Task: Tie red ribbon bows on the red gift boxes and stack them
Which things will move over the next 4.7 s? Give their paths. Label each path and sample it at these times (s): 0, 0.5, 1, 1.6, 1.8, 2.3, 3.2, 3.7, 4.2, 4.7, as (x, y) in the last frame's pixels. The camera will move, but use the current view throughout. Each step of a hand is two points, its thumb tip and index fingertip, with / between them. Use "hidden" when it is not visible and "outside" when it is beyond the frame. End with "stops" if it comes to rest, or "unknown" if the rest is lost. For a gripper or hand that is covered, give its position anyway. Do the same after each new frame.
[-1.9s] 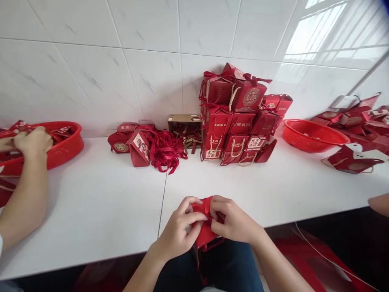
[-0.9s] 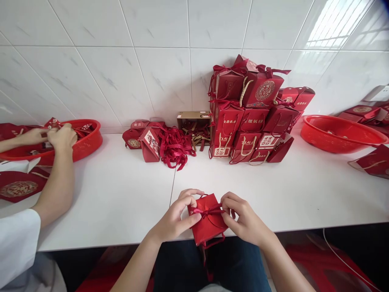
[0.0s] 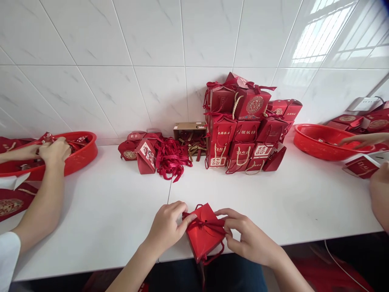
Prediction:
red square gift box with ribbon bow: (205, 231) (209, 233) (208, 234) (206, 234) (205, 234) (205, 218) (217, 102) (225, 101) (223, 103) (227, 105)
left hand: (192, 214)/(185, 220) (195, 213)/(193, 217) (192, 234)/(189, 221) (192, 230)/(194, 236) (188, 227)/(190, 234) (203, 231)/(179, 198) (221, 103)/(204, 82) (225, 103)/(215, 88) (225, 109)/(211, 94) (197, 186)/(183, 166)
right hand: (232, 239)/(233, 244) (236, 240)/(238, 246) (225, 233)/(225, 224) (209, 224)/(207, 227) (210, 223)/(207, 226) (228, 213)/(225, 203) (251, 208)/(247, 204) (251, 206)/(246, 203) (251, 206)/(246, 202) (253, 205)/(249, 200)

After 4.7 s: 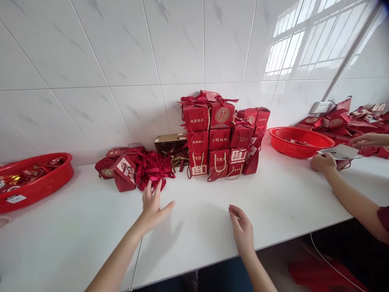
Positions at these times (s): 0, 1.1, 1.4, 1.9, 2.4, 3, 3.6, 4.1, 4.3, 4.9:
red ribbon strip: hidden hidden hidden hidden hidden (175, 203) (190, 220) (185, 197) (184, 196) (176, 212)
left hand: (174, 199)/(161, 180) (170, 228)/(161, 219) (170, 228)/(161, 220) (168, 214)/(156, 201) (171, 207)/(169, 198) (186, 236)/(187, 227) (176, 241)/(178, 238) (166, 204)/(160, 187) (171, 202)/(172, 195) (174, 207)/(178, 209)
right hand: (231, 211)/(229, 207) (214, 221)/(219, 206) (213, 218)/(219, 203) (221, 196)/(228, 187) (188, 204)/(183, 200) (184, 206)/(176, 205) (180, 209)/(180, 195) (184, 200)/(186, 189) (185, 197)/(184, 194) (173, 204)/(176, 203)

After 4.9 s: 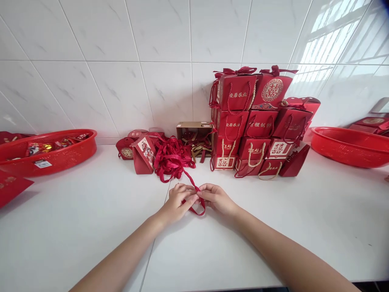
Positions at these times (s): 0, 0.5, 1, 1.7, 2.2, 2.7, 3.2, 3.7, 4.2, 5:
red ribbon strip: (199, 203) (197, 210) (196, 196) (195, 200) (202, 184) (196, 192) (188, 181) (192, 175) stops
gold strap handle: hidden hidden hidden hidden hidden hidden hidden hidden (196, 181) (201, 190)
left hand: (197, 196)/(201, 201) (194, 193)/(191, 193) (188, 189)/(186, 187) (159, 174)/(155, 176) (149, 177)/(146, 174) (195, 198)/(193, 188) (193, 197)/(191, 186) (183, 181)/(182, 173) (195, 182)/(197, 186) (202, 190)/(203, 199)
right hand: (198, 192)/(199, 192) (194, 199)/(197, 200) (207, 203)/(198, 201) (204, 205)/(201, 207) (213, 188)/(208, 190) (202, 179)/(197, 172) (188, 159)/(186, 154) (199, 178)/(194, 162) (204, 190)/(204, 188) (206, 186)/(208, 181)

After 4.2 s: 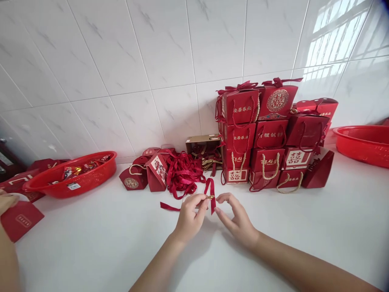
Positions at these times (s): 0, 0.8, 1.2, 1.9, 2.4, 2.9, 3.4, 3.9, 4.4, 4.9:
gold strap handle: (208, 198) (215, 207) (207, 228) (220, 240) (214, 230) (208, 231) (210, 231) (208, 229) (208, 233) (211, 232)
left hand: (208, 199)/(210, 202) (215, 207)/(217, 217) (212, 206)/(219, 200) (218, 209)/(221, 203) (217, 210)/(222, 203) (214, 208)/(219, 209) (212, 206)/(217, 207) (210, 206)/(217, 208) (212, 207)/(217, 205) (213, 209)/(218, 209)
right hand: (218, 207)/(217, 204) (219, 203)/(221, 197) (219, 208)/(221, 206) (220, 209)/(220, 210) (220, 210)/(223, 210) (218, 212)/(220, 210) (217, 210)/(221, 209) (218, 213)/(219, 209) (216, 209)/(219, 207) (217, 208)/(214, 208)

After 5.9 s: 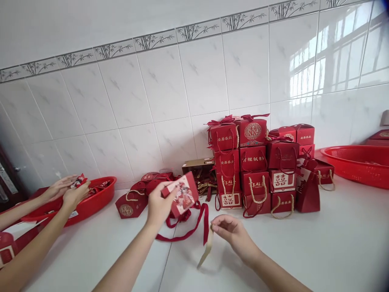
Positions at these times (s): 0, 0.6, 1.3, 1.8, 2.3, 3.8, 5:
red triangular gift box with couple picture: (182, 195) (218, 248) (218, 252) (227, 236) (232, 235) (227, 230) (227, 238)
gold strap handle: (207, 247) (215, 251) (217, 258) (221, 239) (223, 234) (206, 236) (206, 245)
left hand: (177, 187)/(173, 183) (212, 228)/(210, 225) (217, 243)/(212, 236) (221, 237)/(220, 235) (222, 242)/(221, 242) (211, 228)/(215, 229) (213, 236)/(218, 239)
right hand: (212, 227)/(211, 228) (220, 230)/(216, 231) (219, 233)/(224, 219) (226, 230)/(236, 233) (231, 225)/(239, 228) (223, 237)/(228, 240) (222, 241)/(229, 243)

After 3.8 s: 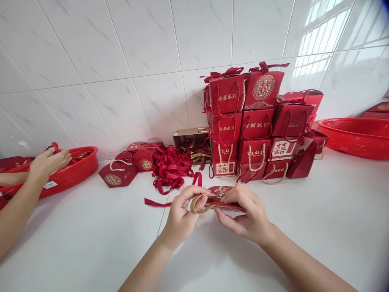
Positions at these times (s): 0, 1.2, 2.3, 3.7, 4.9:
red triangular gift box with couple picture: (224, 199) (225, 207) (221, 213) (219, 221) (352, 172)
gold strap handle: (199, 205) (200, 214) (202, 200) (203, 190) (358, 144)
left hand: (205, 198)/(209, 197) (208, 206)/(214, 208) (210, 202)/(205, 194) (209, 196)/(201, 188) (227, 213)/(221, 195)
right hand: (219, 205)/(225, 208) (217, 209)/(226, 211) (216, 204)/(228, 208) (213, 201)/(218, 203) (344, 172)/(366, 167)

